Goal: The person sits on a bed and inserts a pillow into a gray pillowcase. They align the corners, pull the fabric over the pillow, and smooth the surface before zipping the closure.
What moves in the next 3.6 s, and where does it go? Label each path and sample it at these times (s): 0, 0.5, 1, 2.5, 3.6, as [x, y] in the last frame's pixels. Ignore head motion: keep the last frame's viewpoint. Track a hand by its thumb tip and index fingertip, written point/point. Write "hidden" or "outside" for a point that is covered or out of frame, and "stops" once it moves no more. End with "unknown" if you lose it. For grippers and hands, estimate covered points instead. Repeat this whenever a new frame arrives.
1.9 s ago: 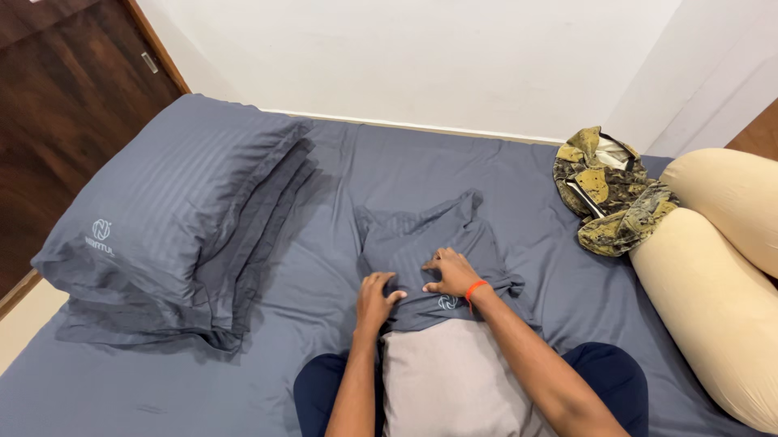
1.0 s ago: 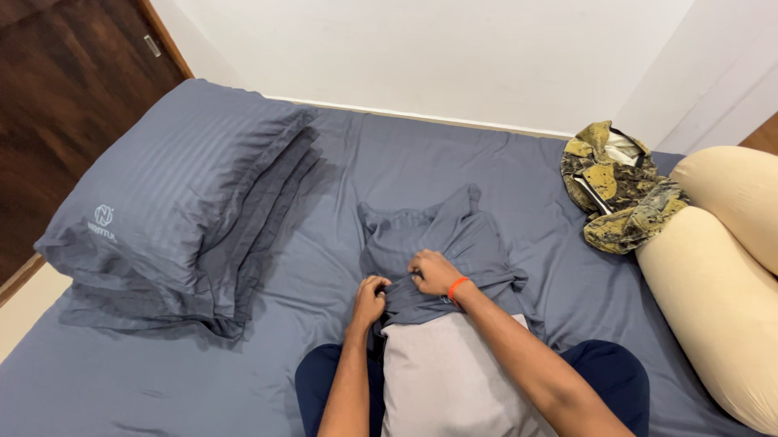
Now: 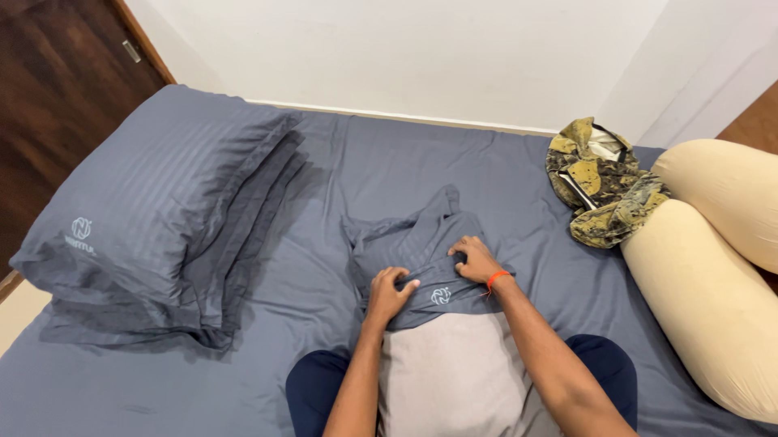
gray striped pillowcase: [425, 257] [428, 256] [426, 254] [445, 163] [424, 254]
off-white pillow: [450, 370] [450, 370] [450, 370] [490, 313] [458, 358]
left hand: [416, 283]/[405, 276] [432, 277]/[429, 280] [464, 275]/[453, 264] [423, 296]/[440, 286] [413, 330]/[374, 312]
right hand: [458, 263]/[451, 255] [464, 268]/[463, 269] [489, 253]/[488, 251] [426, 215]/[453, 161] [478, 268]/[482, 264]

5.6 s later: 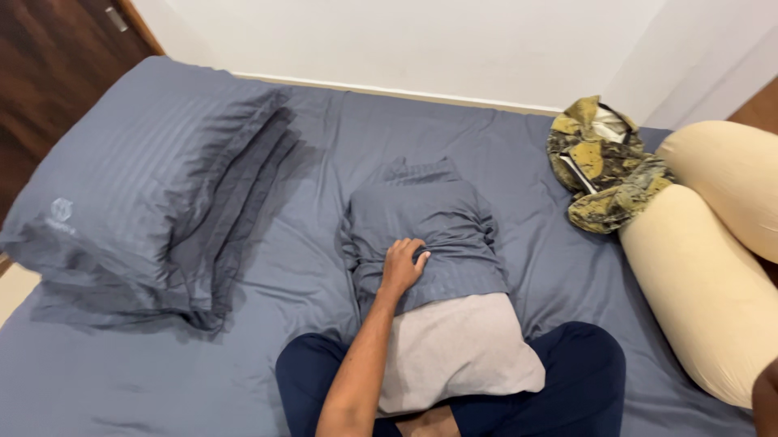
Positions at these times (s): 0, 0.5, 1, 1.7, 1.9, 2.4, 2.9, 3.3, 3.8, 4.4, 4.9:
off-white pillow: [452, 346] [452, 346] [452, 346] [452, 346] [452, 346] [452, 346] [452, 346] [452, 346] [452, 346] [439, 354] [439, 354]
left hand: [431, 255]/[426, 246] [430, 257]/[425, 248] [429, 258]/[425, 249] [431, 250]/[425, 246] [430, 247]/[424, 245] [419, 275]/[411, 260] [373, 280]/[368, 280] [397, 261]/[387, 251] [404, 248]/[405, 248] [400, 265]/[403, 263] [407, 275]/[407, 275]

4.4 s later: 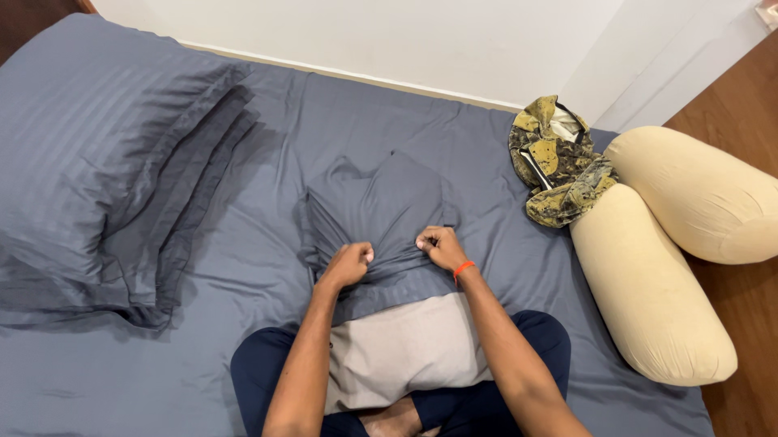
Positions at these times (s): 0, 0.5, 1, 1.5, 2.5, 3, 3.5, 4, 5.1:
left hand: [365, 255]/[368, 253] [372, 266]/[371, 265] [337, 255]/[332, 254] [333, 262]/[326, 262] [370, 257]/[361, 251] [367, 263]/[363, 258] [376, 259]/[367, 245] [393, 258]/[395, 259] [386, 225]/[383, 224]
right hand: [418, 240]/[419, 241] [424, 256]/[426, 256] [442, 241]/[441, 238] [443, 248]/[443, 245] [403, 238]/[406, 230] [418, 243]/[417, 245] [429, 243]/[431, 241] [436, 255]/[439, 257] [431, 232]/[433, 224]

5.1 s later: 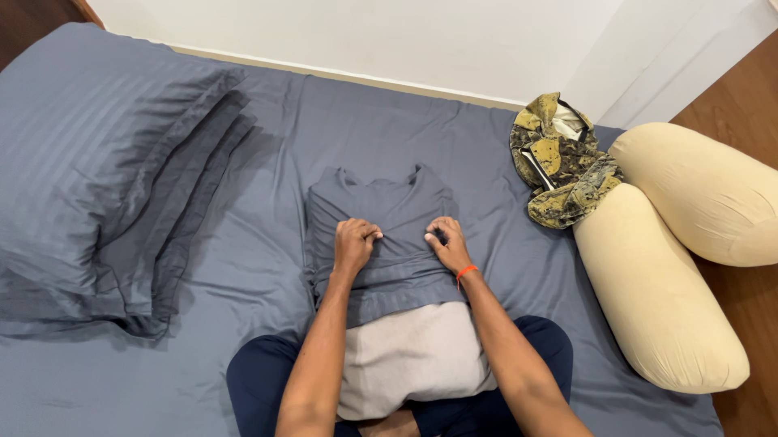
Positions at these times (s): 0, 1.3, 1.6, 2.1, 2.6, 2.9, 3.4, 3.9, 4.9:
gray striped pillowcase: [389, 245] [382, 250] [382, 250] [385, 242] [382, 241] [384, 240] [379, 243] [374, 249] [395, 128]
off-white pillow: [411, 352] [405, 356] [396, 358] [389, 363] [385, 360] [388, 360] [392, 360] [403, 357] [459, 267]
left hand: [382, 233]/[378, 232] [322, 245]/[321, 235] [322, 256]/[319, 261] [338, 272]/[337, 272] [341, 282]/[341, 276] [342, 299]/[346, 289] [327, 269]/[325, 264] [328, 275]/[320, 265] [346, 278]/[353, 272]
right hand: [429, 238]/[431, 230] [429, 238]/[433, 243] [369, 244]/[370, 230] [350, 250]/[344, 249] [328, 257]/[324, 249] [338, 266]/[335, 267] [344, 269]/[341, 263] [421, 247]/[439, 231] [417, 186]/[418, 160]

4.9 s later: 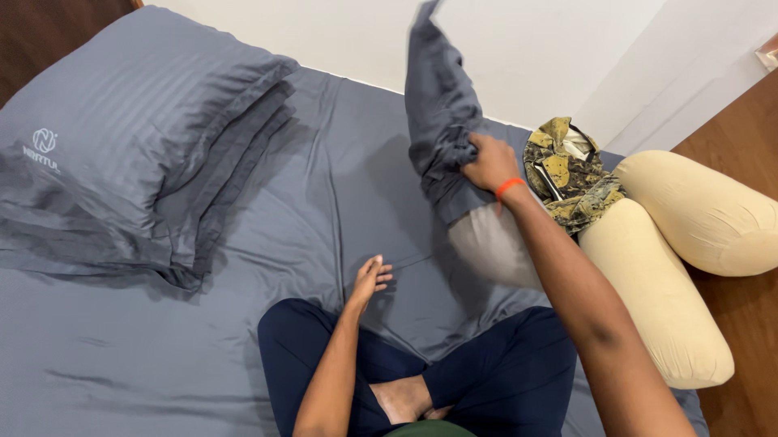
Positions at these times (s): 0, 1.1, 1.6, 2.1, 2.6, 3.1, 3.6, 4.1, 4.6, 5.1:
gray striped pillowcase: [444, 121] [398, 177] [406, 173] [403, 198] [401, 193] [401, 204] stops
off-white pillow: [492, 243] [447, 251] [447, 254] [418, 294] [426, 289] [423, 308] [425, 308] [423, 309] [427, 312] [428, 304]
left hand: [379, 255]/[382, 253] [405, 262]/[383, 250] [412, 248]/[386, 227] [370, 276]/[340, 270] [393, 232]/[393, 222] [400, 248]/[390, 245] [402, 232]/[399, 233] [400, 238]/[398, 239] [400, 248]/[397, 250] [403, 254]/[397, 243]
right hand: [463, 169]/[465, 147] [491, 230]/[522, 217] [485, 231]/[486, 224] [476, 288]/[476, 285] [444, 229]/[439, 225] [443, 244]/[443, 243] [439, 236]/[438, 235] [448, 242]/[444, 242] [449, 241]/[449, 239] [469, 237]/[466, 232]

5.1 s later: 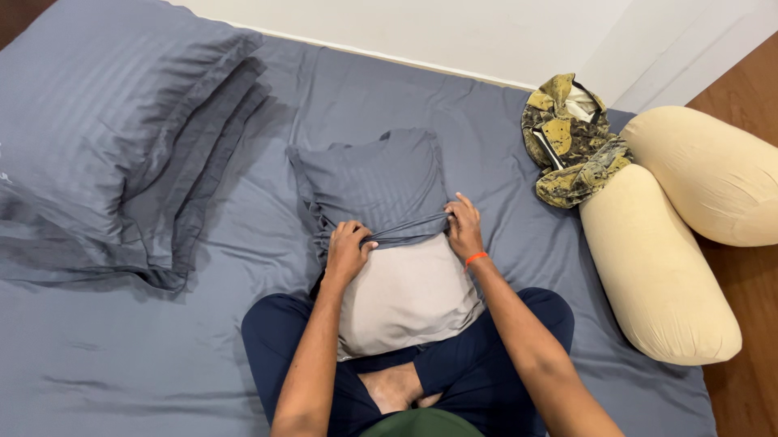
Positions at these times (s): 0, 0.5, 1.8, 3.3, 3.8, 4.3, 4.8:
gray striped pillowcase: [374, 192] [379, 198] [377, 202] [380, 204] [388, 199] [383, 205] [382, 205]
off-white pillow: [406, 294] [402, 302] [397, 304] [405, 308] stops
left hand: [377, 244]/[369, 232] [369, 244]/[364, 245] [339, 219]/[334, 220] [347, 246]/[345, 250] [352, 232]/[350, 234] [338, 245]/[338, 244] [338, 242]/[336, 243]
right hand: [450, 219]/[446, 214] [449, 230]/[445, 227] [439, 206]/[439, 205] [446, 240]/[444, 240] [437, 255]/[436, 255] [438, 247]/[435, 248] [446, 231]/[444, 230]

